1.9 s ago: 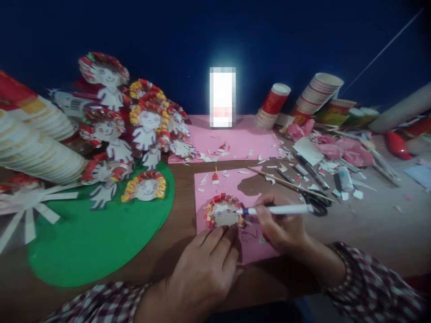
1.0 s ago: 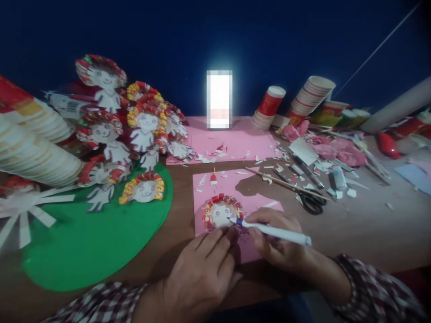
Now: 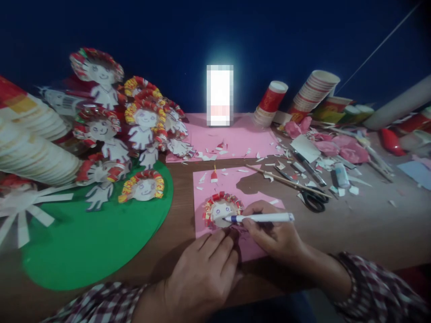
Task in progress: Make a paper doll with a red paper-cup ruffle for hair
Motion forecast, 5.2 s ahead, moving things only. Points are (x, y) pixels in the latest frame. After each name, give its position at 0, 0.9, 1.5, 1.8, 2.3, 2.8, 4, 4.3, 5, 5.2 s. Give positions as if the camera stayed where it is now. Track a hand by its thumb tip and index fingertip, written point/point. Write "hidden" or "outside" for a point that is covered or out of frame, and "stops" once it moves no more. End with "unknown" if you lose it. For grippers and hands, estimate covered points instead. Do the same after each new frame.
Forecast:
white marker with blue collar: (261, 218) (259, 217) (259, 218) (260, 218) (265, 215) (271, 212) (258, 219) (265, 216) (260, 220) (261, 220)
right hand: (246, 221)/(245, 218) (245, 220)/(242, 219) (244, 221)/(242, 220) (245, 222)/(243, 222) (250, 216)/(249, 219) (254, 211)/(254, 217) (245, 222)/(242, 220) (250, 216)/(249, 217) (245, 221)/(243, 220) (246, 222)/(244, 220)

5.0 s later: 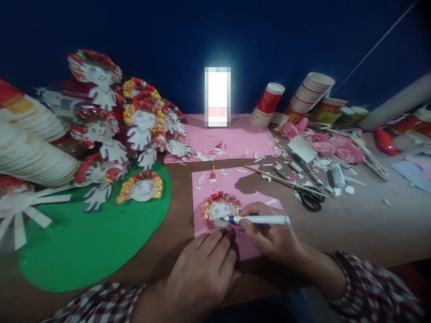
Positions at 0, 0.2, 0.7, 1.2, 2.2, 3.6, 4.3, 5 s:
white marker with blue collar: (257, 219) (258, 219) (261, 215) (259, 216) (259, 216) (265, 214) (272, 216) (256, 208)
left hand: (241, 263)/(236, 248) (241, 264)/(237, 249) (240, 264)/(236, 249) (241, 264)/(236, 248) (242, 264)/(237, 249) (240, 264)/(236, 249) (242, 277)/(243, 267) (203, 205)/(208, 189)
right hand: (243, 221)/(241, 219) (244, 222)/(242, 220) (247, 217)/(246, 218) (245, 218)/(243, 218) (245, 218)/(242, 215) (249, 213)/(248, 214) (254, 211)/(249, 204) (258, 208)/(247, 185)

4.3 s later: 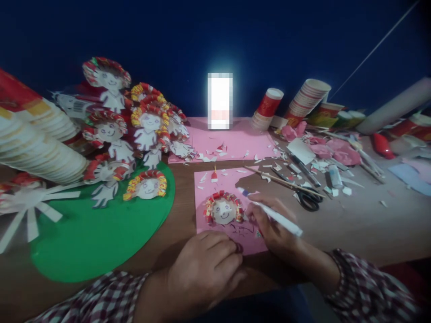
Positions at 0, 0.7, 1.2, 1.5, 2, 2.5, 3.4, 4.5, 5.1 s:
white marker with blue collar: (271, 213) (256, 205) (289, 204) (312, 192) (315, 172) (300, 166) (300, 162) (240, 151) (197, 140)
left hand: (242, 270)/(243, 261) (205, 202)/(210, 187) (210, 202)/(210, 187) (211, 202)/(210, 188) (199, 196)/(202, 182) (203, 199)/(207, 186) (217, 211)/(219, 194) (209, 202)/(214, 194) (213, 208)/(218, 203)
right hand: (254, 209)/(249, 202) (258, 206)/(247, 183) (296, 201)/(276, 180) (322, 194)/(299, 173) (311, 173)/(310, 161) (301, 169)/(298, 167) (301, 167)/(298, 165) (234, 154)/(234, 154) (191, 144)/(198, 150)

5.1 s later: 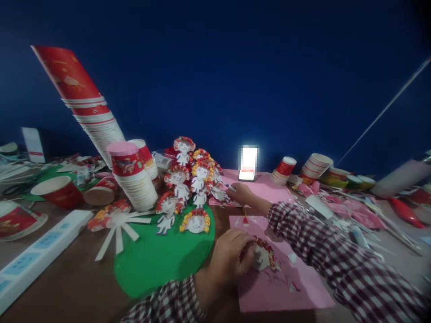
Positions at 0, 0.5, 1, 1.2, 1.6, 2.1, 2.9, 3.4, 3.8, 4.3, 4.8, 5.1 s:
white marker with blue collar: (232, 188) (235, 186) (227, 194) (229, 191) (235, 188) (235, 183) (241, 184) (242, 185) (237, 189) (243, 185) (274, 187) (283, 190)
white paper doll body cutout: hidden hidden hidden hidden hidden hidden hidden hidden hidden (234, 185) (266, 197) (277, 203)
right hand: (228, 190)/(231, 195) (231, 188)/(235, 193) (224, 199)/(226, 198) (230, 195)/(230, 195) (233, 191)/(233, 190) (231, 192)/(232, 189) (238, 191)/(235, 189) (239, 191)/(238, 192) (233, 195)/(237, 196) (238, 191)/(240, 194) (270, 193)/(272, 195) (281, 194)/(280, 192)

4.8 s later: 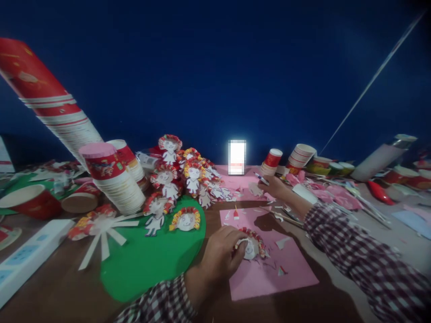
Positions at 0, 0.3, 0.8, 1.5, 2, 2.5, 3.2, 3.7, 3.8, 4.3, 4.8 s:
white marker with blue collar: (263, 179) (271, 181) (284, 197) (277, 201) (274, 202) stops
white paper doll body cutout: (255, 189) (266, 194) stops
left hand: (244, 244)/(248, 241) (244, 244)/(249, 242) (234, 239)/(237, 233) (194, 167)/(188, 164) (189, 168)/(183, 164) (189, 167)/(183, 165) (195, 164)/(195, 161) (204, 172)/(207, 174) (208, 175)/(211, 176) (219, 195)/(219, 193) (217, 198)/(225, 185)
right hand: (259, 185)/(261, 187) (269, 185)/(268, 183) (276, 197)/(275, 197) (276, 203)/(272, 199) (274, 204)/(269, 200) stops

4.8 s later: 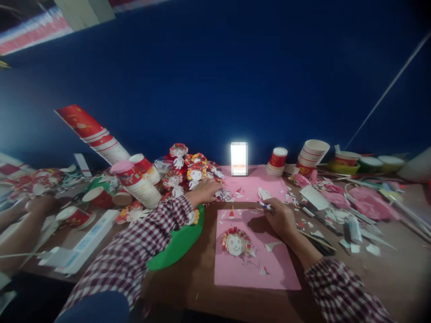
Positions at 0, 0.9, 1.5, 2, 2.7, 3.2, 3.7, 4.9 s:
white marker with blue collar: (266, 206) (270, 206) (272, 205) (284, 202) (302, 196) (299, 197) (297, 197) (293, 196)
white paper doll body cutout: (223, 194) (245, 208) (245, 213) stops
paper doll with yellow and red ruffle hair: (195, 177) (195, 177) (195, 177) (195, 177) (195, 177) (195, 177) (197, 176) (179, 149)
left hand: (216, 199)/(224, 187) (243, 210)/(245, 208) (211, 202)/(210, 204) (194, 198)/(194, 199) (203, 198)/(201, 199) (209, 199)/(202, 203) (202, 193)/(201, 194) (173, 145)/(173, 146)

